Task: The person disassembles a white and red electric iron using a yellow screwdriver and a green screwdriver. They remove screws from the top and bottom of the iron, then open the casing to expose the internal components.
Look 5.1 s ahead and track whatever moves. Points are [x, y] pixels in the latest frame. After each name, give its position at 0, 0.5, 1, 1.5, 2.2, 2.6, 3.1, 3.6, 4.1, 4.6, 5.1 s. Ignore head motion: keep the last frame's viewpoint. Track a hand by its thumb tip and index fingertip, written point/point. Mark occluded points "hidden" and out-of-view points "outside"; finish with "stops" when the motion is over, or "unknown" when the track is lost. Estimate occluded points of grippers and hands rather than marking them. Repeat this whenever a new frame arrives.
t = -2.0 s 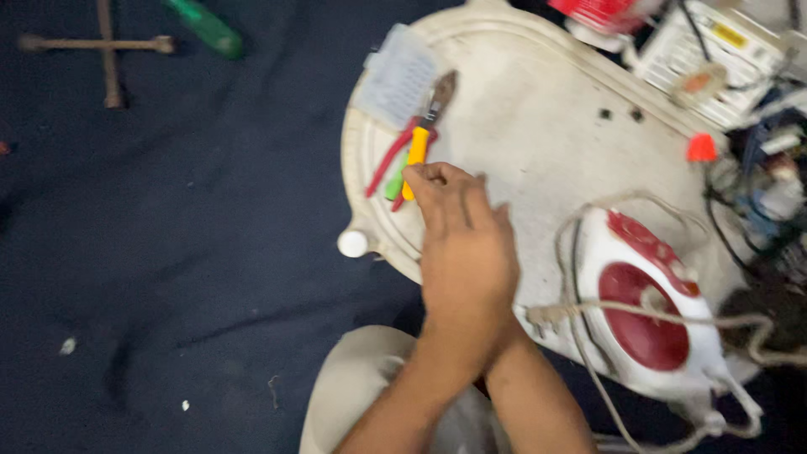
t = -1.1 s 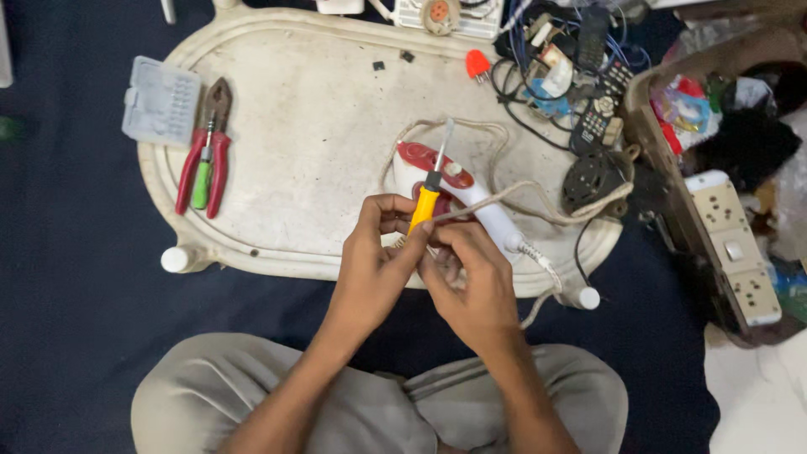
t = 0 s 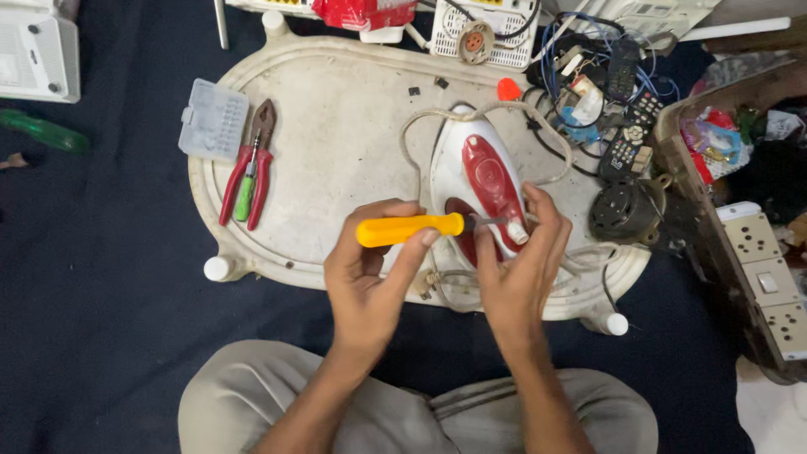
white and red electric iron: [479, 195] [494, 225] [467, 215] [479, 233] [472, 220] [489, 215] [490, 211] [495, 212] [491, 210] [495, 212] [488, 211]
yellow screwdriver: [422, 228] [421, 241] [447, 233] [426, 223] [369, 207] [448, 256] [507, 284] [510, 283] [496, 287] [506, 296] [500, 304]
left hand: [426, 239]/[408, 210] [413, 223]/[416, 205] [450, 213]/[466, 193] [417, 199]/[425, 161] [408, 210]/[386, 176] [493, 254]/[479, 233] [508, 294]/[514, 271] [512, 292]/[521, 267] [495, 279]/[490, 264] [508, 289]/[510, 267] [504, 298]/[508, 277]
right hand: [484, 229]/[530, 188] [492, 265]/[540, 239] [475, 273]/[514, 223] [479, 276]/[510, 212] [478, 264]/[499, 208] [481, 270]/[513, 215] [477, 257]/[513, 213] [469, 266]/[507, 230] [479, 258]/[508, 226] [475, 258]/[509, 232] [470, 259]/[506, 225]

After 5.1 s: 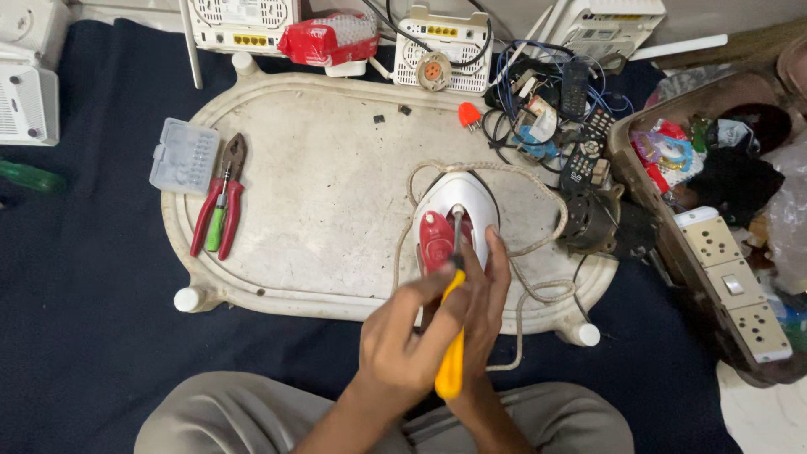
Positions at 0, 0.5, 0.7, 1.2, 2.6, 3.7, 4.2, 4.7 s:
white and red electric iron: [454, 230] [464, 224] [461, 225] [450, 225] [455, 232] [448, 229] [463, 235] [465, 242]
yellow screwdriver: [454, 315] [451, 328] [451, 319] [448, 310] [453, 303] [423, 267] [452, 268] [436, 281]
left hand: [460, 310]/[458, 289] [470, 315]/[459, 293] [464, 315]/[463, 286] [454, 313]/[456, 279] [462, 319]/[463, 275] [436, 309]/[413, 266] [463, 293]/[438, 267] [439, 296]/[430, 284]
right hand: [434, 276]/[464, 241] [458, 266]/[488, 221] [450, 262]/[484, 223] [428, 274]/[454, 239] [432, 277]/[459, 248] [429, 291]/[445, 262] [430, 307]/[420, 293] [430, 296]/[427, 276]

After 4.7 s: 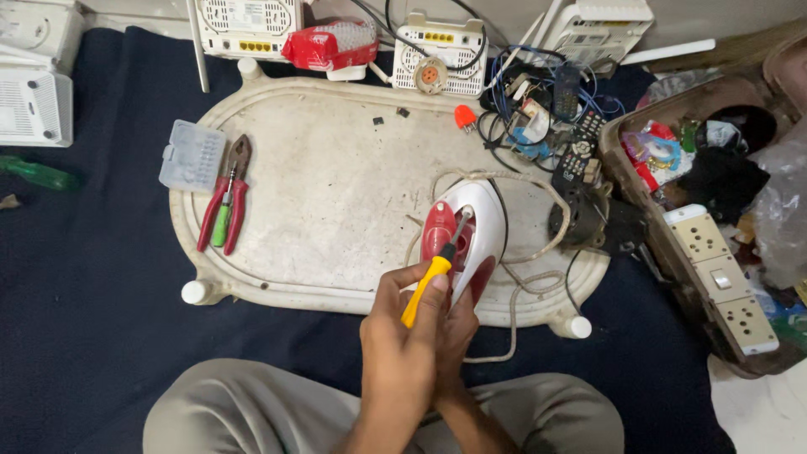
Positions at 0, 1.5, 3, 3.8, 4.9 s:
white and red electric iron: [463, 236] [451, 235] [480, 239] [470, 244] [447, 262]
yellow screwdriver: [435, 271] [434, 255] [422, 311] [414, 295] [448, 328]
left hand: [438, 284]/[429, 274] [431, 261]/[434, 271] [421, 325]/[438, 316] [419, 310]/[419, 289] [453, 339]/[438, 309]
right hand: [429, 287]/[427, 269] [417, 291]/[427, 272] [494, 256]/[462, 261] [510, 247]/[488, 246] [521, 249]/[508, 267]

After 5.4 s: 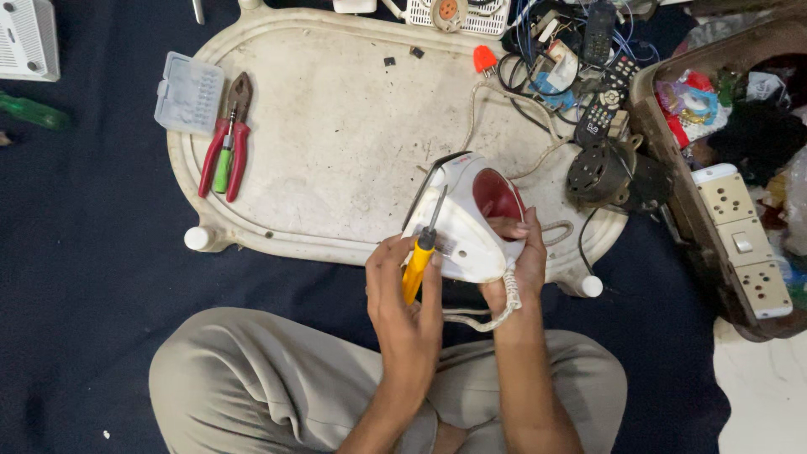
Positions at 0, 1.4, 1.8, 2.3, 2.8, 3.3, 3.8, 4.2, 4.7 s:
white and red electric iron: [464, 217] [460, 212] [448, 217] [446, 218] [446, 216] [446, 211] [434, 215] [433, 219] [421, 221]
yellow screwdriver: [420, 256] [433, 240] [397, 318] [397, 293] [457, 272] [462, 260] [445, 262] [445, 280] [427, 297]
left hand: [432, 262]/[414, 238] [428, 261]/[440, 215] [394, 339]/[414, 298] [391, 340]/[409, 281] [454, 325]/[471, 282] [469, 294]/[500, 220] [451, 308]/[439, 300] [455, 325]/[434, 282] [442, 332]/[417, 297]
right hand: [534, 206]/[517, 217] [518, 224]/[513, 192] [503, 226]/[501, 188] [490, 224]/[497, 188] [494, 227]/[482, 190] [498, 146]/[490, 121] [480, 222]/[476, 180] [478, 228]/[477, 180] [464, 227]/[471, 184]

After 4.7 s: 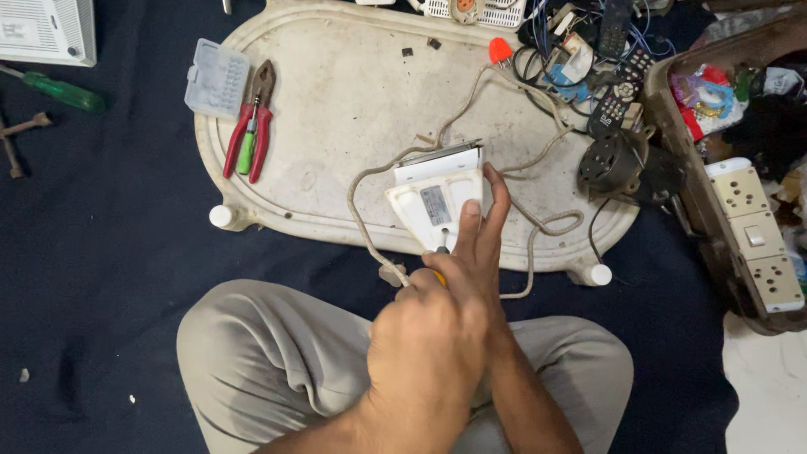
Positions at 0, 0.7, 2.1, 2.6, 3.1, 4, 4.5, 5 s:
white and red electric iron: [436, 199] [454, 195] [493, 203] [480, 193] [478, 192] [475, 198] [470, 195] [461, 203]
yellow screwdriver: [440, 270] [461, 268] [342, 197] [353, 197] [348, 212] stops
left hand: [453, 304]/[431, 269] [465, 298]/[449, 253] [348, 217]/[331, 193] [366, 212]/[340, 193] [338, 192]/[311, 170] [258, 157]/[245, 149] stops
right hand: [478, 203]/[486, 167] [496, 197]/[499, 158] [540, 210]/[530, 186] [509, 216]/[522, 186] [510, 216]/[518, 184] [506, 219]/[518, 184] [506, 222]/[517, 185] [499, 224]/[510, 187]

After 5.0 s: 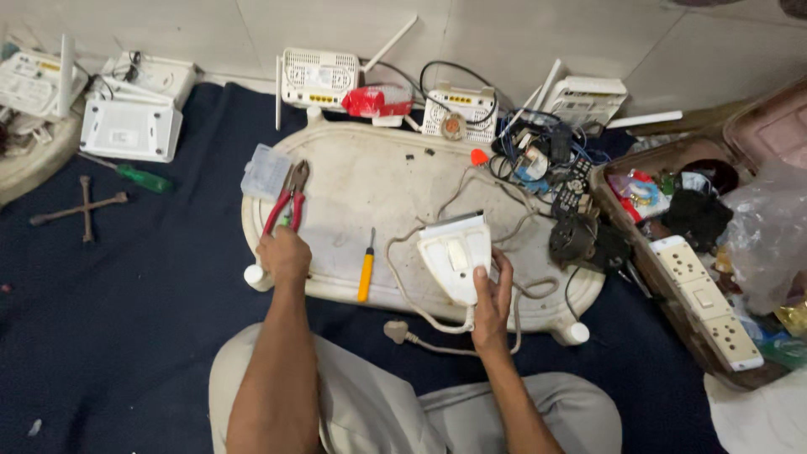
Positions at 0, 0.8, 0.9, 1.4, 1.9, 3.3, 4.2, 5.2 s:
white and red electric iron: [455, 256] [450, 250] [451, 248] [452, 246] [459, 231] [471, 261] [469, 263] [475, 260]
small light green screwdriver: [285, 221] [339, 170] [358, 178] [431, 213] [466, 249] [553, 248] hidden hidden
left hand: [291, 236]/[286, 231] [327, 204]/[319, 194] [338, 215]/[337, 205] [414, 256]/[409, 235] [443, 288]/[435, 259] [480, 292]/[469, 271] [457, 311]/[473, 286] [484, 310]/[494, 279]
right hand: [484, 268]/[491, 245] [478, 263]/[485, 241] [478, 262]/[485, 240] [474, 260]/[484, 238] [485, 253]/[487, 241] [508, 276]/[487, 278] [479, 283]/[480, 277] [463, 289]/[475, 281]

